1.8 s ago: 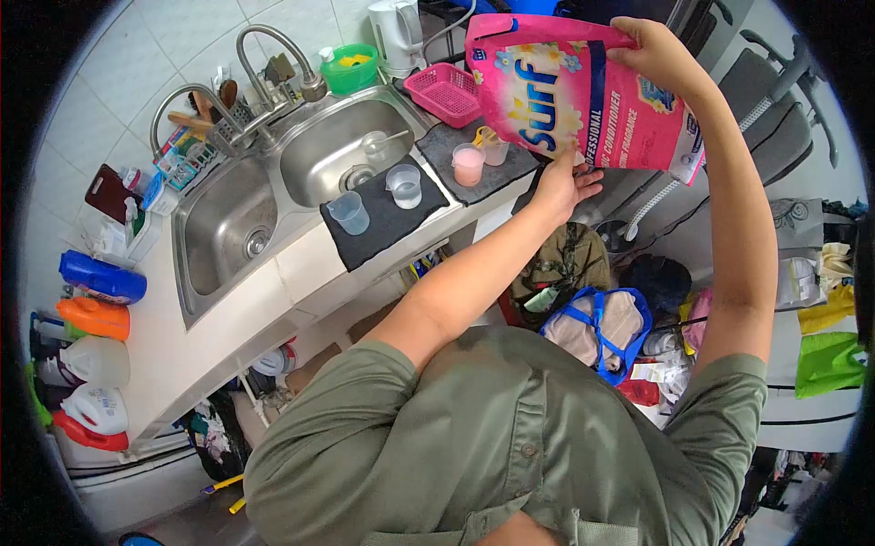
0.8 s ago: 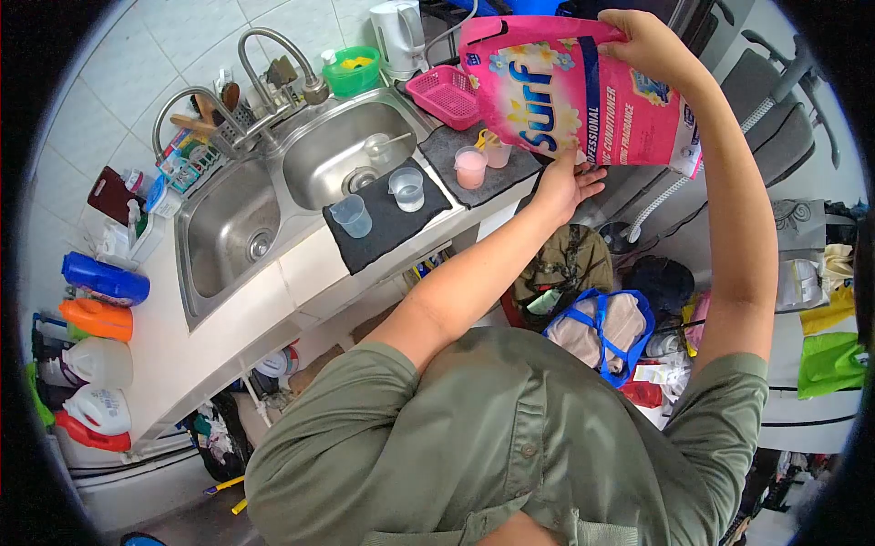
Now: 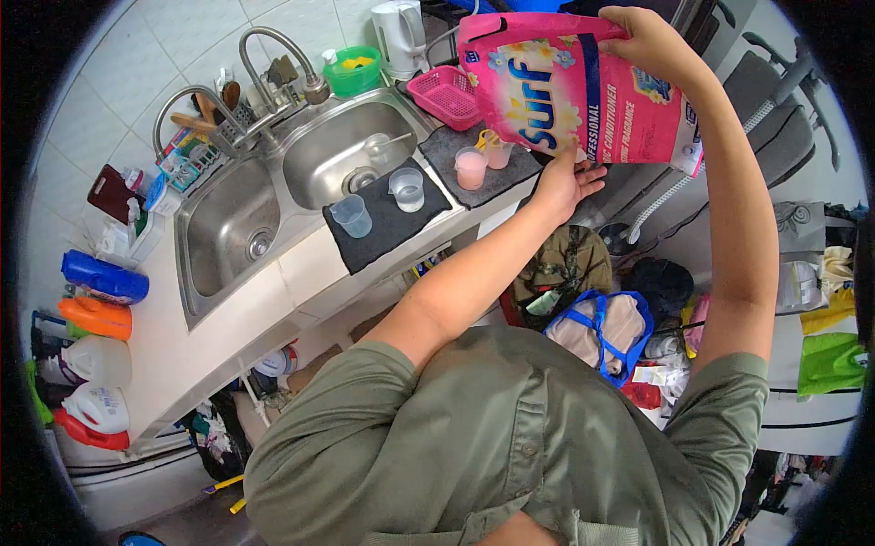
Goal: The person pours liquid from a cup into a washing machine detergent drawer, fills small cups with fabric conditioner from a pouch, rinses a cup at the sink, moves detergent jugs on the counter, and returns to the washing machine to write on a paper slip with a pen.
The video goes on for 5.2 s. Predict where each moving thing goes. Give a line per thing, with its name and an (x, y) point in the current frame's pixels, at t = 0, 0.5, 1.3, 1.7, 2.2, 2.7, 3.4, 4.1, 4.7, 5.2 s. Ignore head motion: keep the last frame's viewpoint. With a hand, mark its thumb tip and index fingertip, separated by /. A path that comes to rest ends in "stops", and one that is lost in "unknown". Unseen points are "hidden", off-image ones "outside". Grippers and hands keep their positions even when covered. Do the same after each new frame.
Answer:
pink Surf fabric conditioner pouch: (576, 87) (576, 87) (579, 87) (580, 88) (580, 96) (582, 126) (573, 154) (569, 157) (547, 191) (485, 261)
small white pouch cap: hidden hidden hidden hidden hidden hidden (463, 88) (470, 106) (447, 159) hidden
left hand: (571, 140)/(586, 151) (570, 139)/(585, 149) (567, 136)/(582, 148) (563, 135)/(579, 146) (555, 136)/(568, 147) (546, 148)/(552, 165) (456, 82)/(468, 97) (468, 93)/(473, 101) (500, 121)/(509, 113) (483, 261)/(483, 258)
right hand: (613, 46)/(612, 29) (615, 48)/(615, 33) (610, 43)/(609, 17) (612, 47)/(611, 34) (631, 69)/(636, 58) (649, 142)/(652, 143) (636, 184)/(637, 177) (640, 185)/(642, 180) (609, 228)/(608, 219) (537, 333)/(545, 326)

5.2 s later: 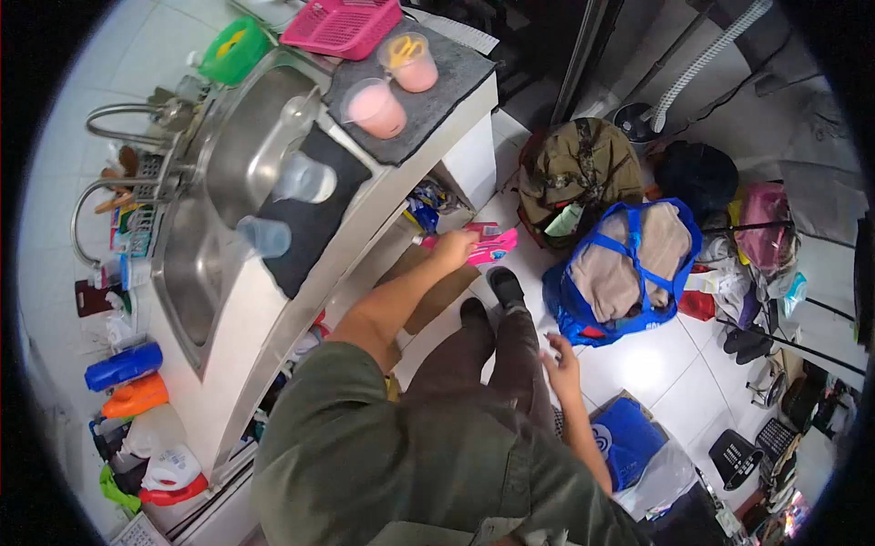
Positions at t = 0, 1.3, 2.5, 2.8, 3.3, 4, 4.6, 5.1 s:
pink Surf fabric conditioner pouch: (479, 244) (452, 230) stops
small clear cup of pink conditioner: (410, 64) (409, 63) (222, 121) (215, 124) (209, 127) (203, 127) (203, 127) (190, 72)
left hand: (476, 247)/(475, 242) (427, 337)/(421, 300) (163, 126)/(163, 121) (164, 134)/(165, 129) (159, 134)/(160, 128) (156, 134)/(157, 131) (150, 127)/(150, 125) (153, 190)/(147, 189)
right hand: (541, 352)/(552, 335) (415, 73)/(413, 18) (206, 140)/(206, 113) (199, 142)/(199, 113) (196, 145)/(196, 112) (195, 144)/(193, 113) (199, 143)/(198, 112) (195, 93)/(198, 54)

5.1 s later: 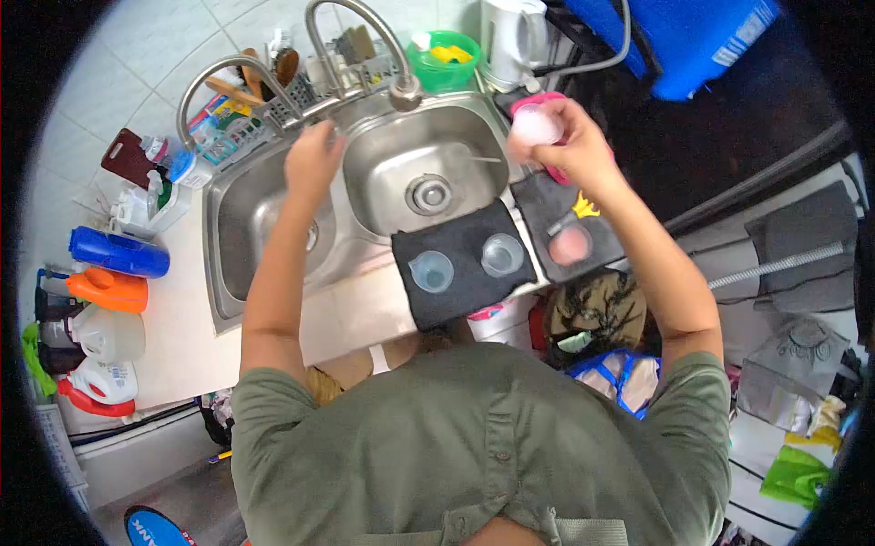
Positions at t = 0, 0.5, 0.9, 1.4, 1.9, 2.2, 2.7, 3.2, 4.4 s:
small clear cup of pink conditioner: (535, 130) (623, 236) (613, 246) (605, 256) (605, 256) (605, 256) (605, 256) (605, 256) hidden
left hand: (342, 138)/(332, 129) (290, 342)/(275, 337) (320, 441)/(306, 438) (362, 490)/(349, 486) outside/(396, 541) outside/(388, 543) outside/(389, 542) (367, 543)/(365, 535) (423, 539)/(419, 533)
right hand: (527, 151)/(538, 116) (614, 239)/(626, 213) (608, 251)/(629, 221) (493, 442)/(499, 431) (446, 495)/(448, 485) (456, 493)/(456, 487) (459, 518)/(460, 509) (469, 494)/(469, 492) (435, 436)/(438, 433)

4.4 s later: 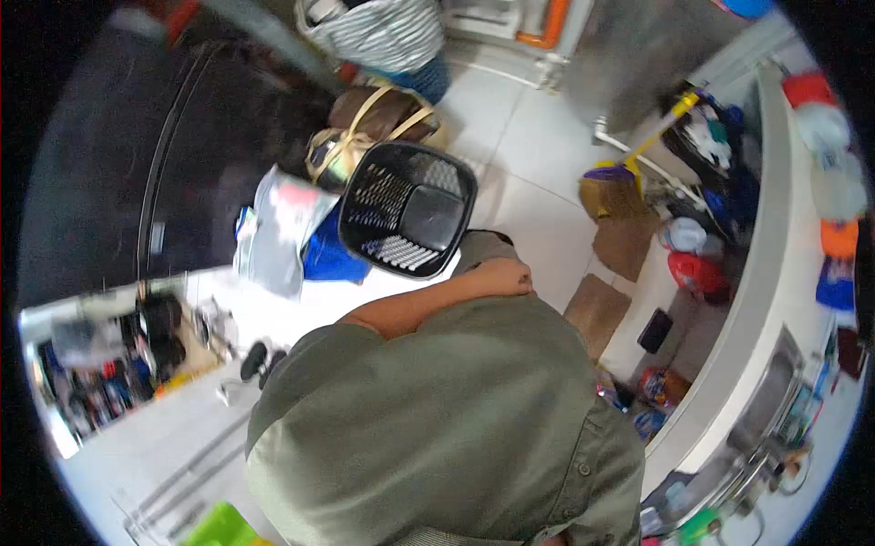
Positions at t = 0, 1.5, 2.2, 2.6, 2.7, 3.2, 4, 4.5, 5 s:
translucent gallon jug with white cap: (837, 188) (844, 196) (818, 140) (839, 185) (841, 191) stops
orange detergent jug: (838, 238) (838, 238) (838, 238) (838, 238) (838, 238) (838, 238) (847, 248) (852, 255) (853, 252)
blue Breeze detergent jug: (835, 284) (835, 284) (835, 284) (835, 284) (835, 284) (835, 284) (847, 296) (850, 293) (853, 288)
right hand: (588, 369)/(585, 370) (811, 289)/(809, 286) (815, 281)/(815, 277) (811, 287)/(811, 284) (812, 289)/(812, 286) (807, 313)/(806, 312) (851, 296)/(847, 305) (849, 264)/(849, 280) (849, 259)/(850, 276)

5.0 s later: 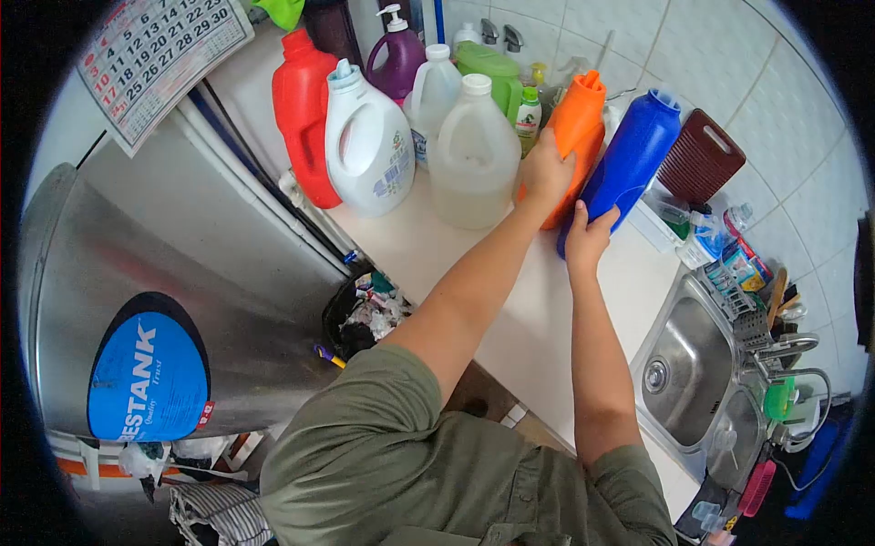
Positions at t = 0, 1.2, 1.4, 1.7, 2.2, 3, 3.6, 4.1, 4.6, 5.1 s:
white detergent jug with pale blue spout: (369, 143) (370, 141) (370, 143) (370, 143) (370, 143) (369, 135) (335, 109) (311, 92) (311, 92) hidden
red detergent jug: (305, 119) (305, 119) (305, 119) (305, 119) (309, 124) (231, 239) (302, 144) (356, 138) (359, 162) (359, 162)
left hand: (569, 153)/(553, 136) (381, 191)/(326, 167) (373, 233)/(322, 229) (362, 278)/(321, 269) (305, 168)/(276, 159) (233, 282)/(223, 278) (284, 184)/(276, 176) (336, 172)/(315, 160) (492, 468)/(505, 456) (454, 527)/(455, 516)
right hand: (581, 204)/(607, 201) (660, 425)/(669, 401) (651, 459)/(657, 438) (636, 517)/(642, 502) (578, 476)/(578, 465) (365, 195)/(385, 168) (395, 234)/(403, 205) (530, 372)/(523, 350) (543, 518)/(543, 502) outside

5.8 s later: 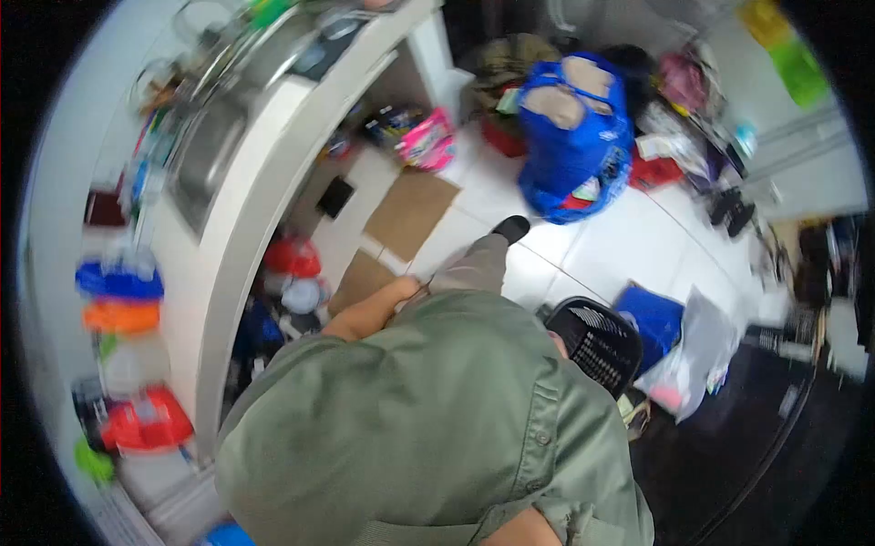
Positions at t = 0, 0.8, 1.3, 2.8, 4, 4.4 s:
left hand: (425, 288)/(418, 290) (584, 182)/(578, 181) (706, 195)/(699, 192) (809, 308)/(806, 305) (820, 336)/(817, 337) (825, 319)/(823, 318)
right hand: (539, 339)/(543, 337) (625, 274)/(614, 286) (742, 300)/(735, 301) (789, 376)/(786, 377) (814, 301)/(811, 301) (814, 273)/(811, 271)

